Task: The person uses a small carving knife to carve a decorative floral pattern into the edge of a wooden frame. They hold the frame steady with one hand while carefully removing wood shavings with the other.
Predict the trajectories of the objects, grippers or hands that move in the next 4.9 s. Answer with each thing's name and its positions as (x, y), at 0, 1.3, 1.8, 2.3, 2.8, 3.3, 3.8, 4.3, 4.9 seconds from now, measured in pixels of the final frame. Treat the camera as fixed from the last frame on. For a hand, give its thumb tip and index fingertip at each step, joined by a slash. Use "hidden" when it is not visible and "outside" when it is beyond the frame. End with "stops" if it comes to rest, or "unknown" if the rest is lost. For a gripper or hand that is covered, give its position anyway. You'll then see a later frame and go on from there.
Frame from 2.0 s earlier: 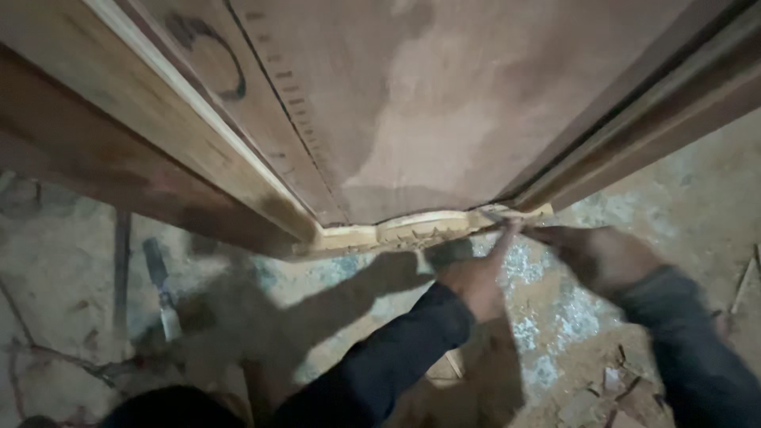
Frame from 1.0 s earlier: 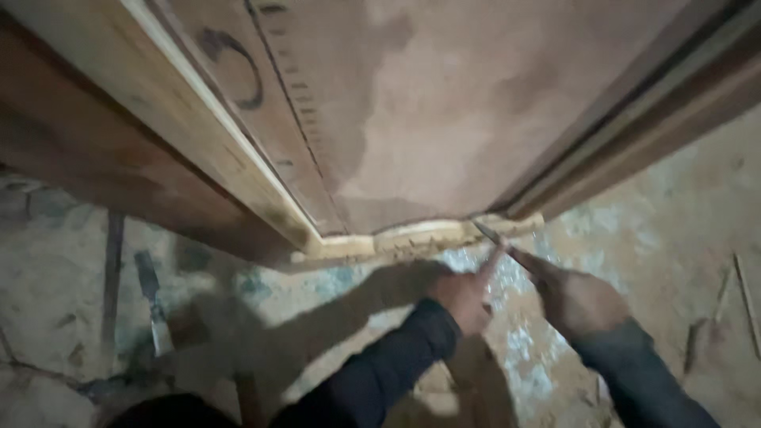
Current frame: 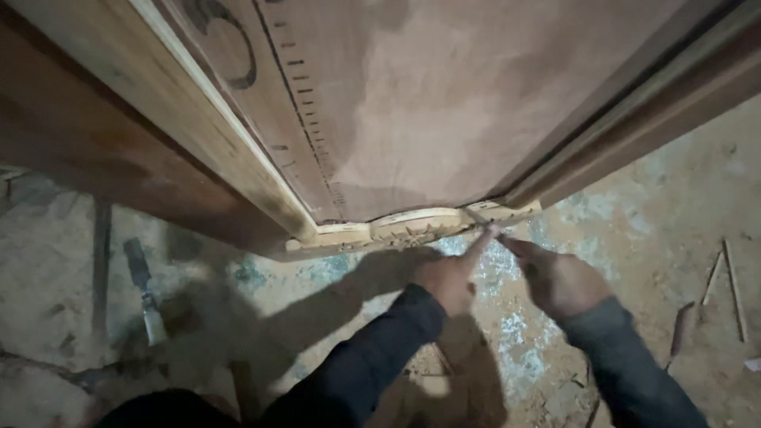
small carving knife: (497, 234) (492, 229) (513, 234) (518, 229) (531, 224) (513, 224) (495, 228) (506, 231) (490, 234)
left hand: (472, 291)/(493, 223) (466, 283)/(486, 217) (489, 288)/(509, 224) (485, 282)/(517, 215) (493, 284)/(522, 218) (477, 281)/(500, 217) (474, 283)/(493, 213) (477, 291)/(502, 219) (467, 286)/(491, 219)
right hand: (530, 267)/(510, 238) (520, 255)/(504, 231) (545, 265)/(528, 232) (542, 261)/(522, 230) (562, 255)/(538, 227) (543, 249)/(526, 227) (531, 255)/(514, 230) (534, 261)/(519, 233) (522, 265)/(507, 238)

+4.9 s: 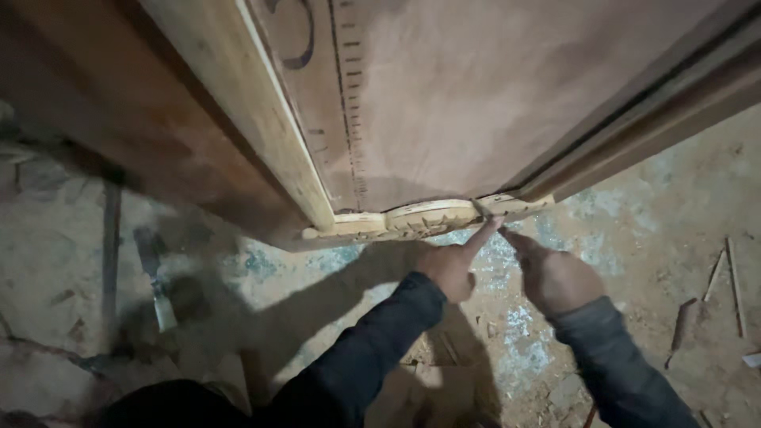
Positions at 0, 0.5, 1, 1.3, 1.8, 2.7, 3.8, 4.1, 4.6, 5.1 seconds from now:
small carving knife: (499, 227) (501, 230) (521, 237) (514, 232) (524, 233) (504, 231) (541, 229) (504, 228) (516, 227) (527, 226)
left hand: (475, 278)/(500, 212) (477, 286)/(494, 221) (475, 290)/(508, 227) (483, 289)/(509, 222) (488, 289)/(514, 226) (479, 282)/(504, 215) (495, 276)/(534, 218) (466, 274)/(503, 217) (476, 275)/(515, 217) (486, 275)/(528, 217)
right hand: (531, 259)/(517, 231) (526, 264)/(513, 233) (531, 267)/(518, 239) (535, 265)/(521, 237) (539, 265)/(526, 235) (533, 263)/(519, 233) (553, 258)/(545, 230) (516, 268)/(512, 239) (518, 269)/(524, 241) (541, 259)/(542, 236)

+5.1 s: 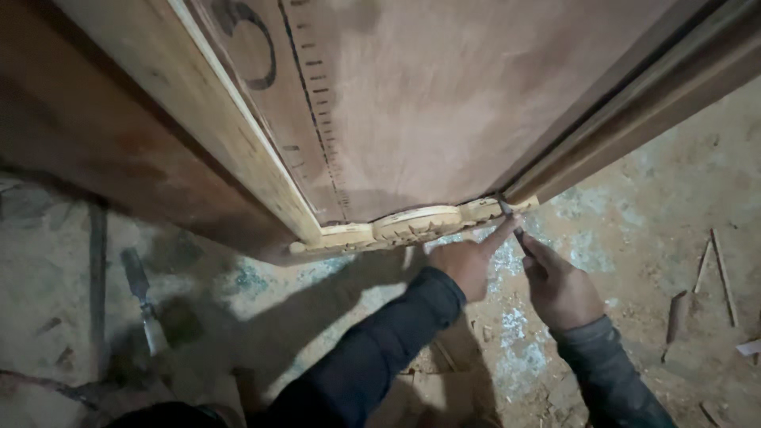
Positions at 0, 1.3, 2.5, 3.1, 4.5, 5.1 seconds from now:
small carving knife: (516, 228) (503, 225) (484, 234) (474, 237) (449, 244) (428, 253)
left hand: (478, 279)/(516, 219) (471, 284)/(491, 216) (466, 287)/(474, 221) (454, 287)/(471, 228) (418, 276)/(445, 232) (391, 285)/(416, 238)
right hand: (532, 260)/(531, 237) (530, 253)/(517, 226) (496, 273)/(488, 240) (481, 279)/(480, 252) (453, 279)/(449, 259) (434, 288)/(436, 260)

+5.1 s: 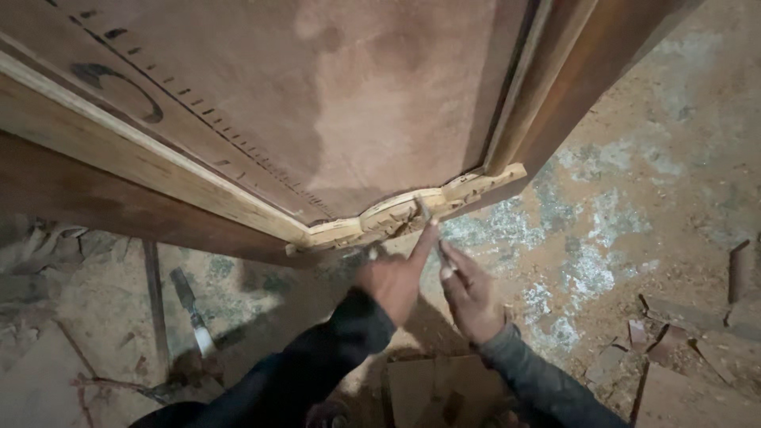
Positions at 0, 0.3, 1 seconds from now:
small carving knife: (436, 238) (456, 241) (459, 239)
left hand: (404, 274)/(423, 225) (421, 269)/(451, 214) (424, 257)/(451, 213)
right hand: (447, 272)/(446, 244) (465, 266)/(461, 241) (468, 267)/(462, 244)

